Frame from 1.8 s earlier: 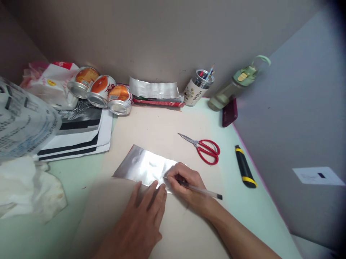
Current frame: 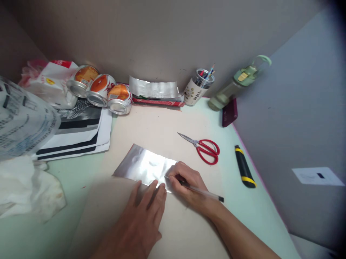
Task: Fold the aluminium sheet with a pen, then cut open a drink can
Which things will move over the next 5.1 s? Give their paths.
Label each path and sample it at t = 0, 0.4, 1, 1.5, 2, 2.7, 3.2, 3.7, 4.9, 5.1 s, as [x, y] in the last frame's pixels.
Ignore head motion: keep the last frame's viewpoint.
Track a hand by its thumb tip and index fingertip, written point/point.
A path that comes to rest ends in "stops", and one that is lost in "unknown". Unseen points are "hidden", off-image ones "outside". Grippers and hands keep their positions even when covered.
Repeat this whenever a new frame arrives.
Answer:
shiny aluminium sheet: [149, 167] [150, 167] [150, 169] [142, 179] [141, 179] [140, 183] stops
clear pen with black ends: [196, 189] [197, 191] [212, 165] [219, 168] [210, 190] [196, 205] [196, 206] [195, 204] [196, 205] [198, 203]
left hand: [168, 231]/[167, 195] [168, 229]/[167, 194] [167, 232]/[167, 194] [166, 228]/[167, 190] [146, 212]/[152, 192] [155, 221]/[158, 192] [159, 216]/[161, 191] stops
right hand: [172, 177]/[172, 185] [173, 179]/[174, 188] [199, 156]/[203, 167] [203, 157]/[204, 166] [186, 180]/[182, 186] [172, 187]/[172, 195] stops

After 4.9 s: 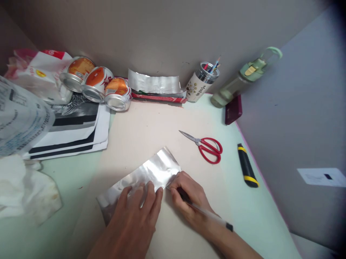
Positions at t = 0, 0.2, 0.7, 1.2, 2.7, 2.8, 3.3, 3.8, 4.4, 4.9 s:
clear pen with black ends: [199, 208] [200, 205] [200, 208] [212, 186] [203, 197] [203, 197] [204, 197] [202, 202] [203, 201] [211, 184]
right hand: [173, 187]/[174, 197] [174, 186]/[175, 195] [173, 187]/[176, 198] [186, 176]/[187, 184] [175, 183]/[179, 192] [175, 182]/[179, 191] [176, 184]/[180, 193] [176, 184]/[179, 193] [177, 183]/[179, 191] [184, 177]/[189, 184]

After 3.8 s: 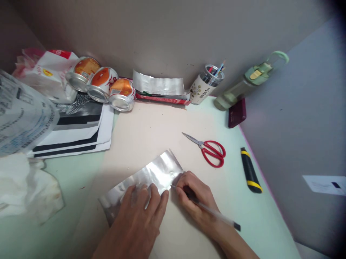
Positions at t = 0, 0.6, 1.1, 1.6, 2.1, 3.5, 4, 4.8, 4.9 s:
clear pen with black ends: [205, 207] [206, 206] [215, 188] [207, 203] [218, 185] [219, 207] [202, 222] stops
left hand: [164, 226]/[165, 194] [164, 223]/[166, 194] [165, 225]/[165, 196] [166, 225]/[165, 195] [164, 228]/[166, 199] [163, 234]/[164, 201] [163, 230]/[164, 201] stops
right hand: [178, 187]/[182, 196] [179, 186]/[182, 194] [187, 181]/[192, 187] [181, 186]/[184, 194] [194, 175]/[194, 180] [190, 192]/[185, 193] [177, 200]/[175, 205] stops

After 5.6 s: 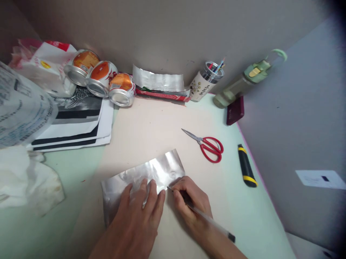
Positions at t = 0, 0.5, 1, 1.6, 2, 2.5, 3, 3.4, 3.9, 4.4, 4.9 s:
clear pen with black ends: [201, 213] [202, 210] [203, 210] [203, 210] [205, 208] [219, 185] [219, 186] [214, 191] [210, 202] [210, 204] [211, 201]
right hand: [176, 189]/[175, 198] [178, 189]/[177, 199] [177, 190]/[179, 200] [178, 188]/[179, 198] [180, 186]/[179, 195] [199, 173]/[199, 183] [190, 179]/[189, 182] [187, 180]/[184, 182] [183, 187]/[182, 195] stops

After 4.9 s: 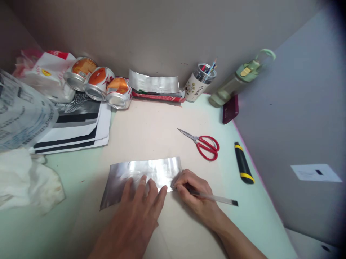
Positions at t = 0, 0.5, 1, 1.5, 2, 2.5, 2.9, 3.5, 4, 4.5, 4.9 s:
clear pen with black ends: [205, 196] [203, 199] [204, 195] [202, 197] [202, 198] [201, 198] [202, 199] [206, 187] [202, 188] [199, 193] [199, 194]
right hand: [178, 184]/[177, 192] [176, 185]/[177, 195] [178, 185]/[180, 195] [175, 183]/[174, 192] [175, 184]/[176, 193] [175, 186]/[177, 196] [177, 186]/[179, 197] [181, 181]/[182, 190] [176, 179]/[178, 185] [175, 179]/[175, 187] [175, 180]/[177, 190]

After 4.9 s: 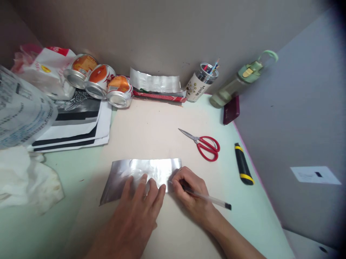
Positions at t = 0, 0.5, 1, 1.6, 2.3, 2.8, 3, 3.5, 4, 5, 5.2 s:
clear pen with black ends: [200, 195] [199, 194] [199, 194] [200, 193] [201, 192] [199, 194] [200, 193] [201, 194] [199, 197] [200, 196] [212, 175]
right hand: [176, 181]/[178, 190] [174, 181]/[177, 191] [175, 182]/[177, 191] [175, 183]/[179, 191] [176, 183]/[179, 192] [175, 185]/[179, 195] [176, 184]/[180, 193] [176, 186]/[179, 195] [174, 186]/[177, 195] [176, 188]/[179, 198] [191, 171]/[193, 181]

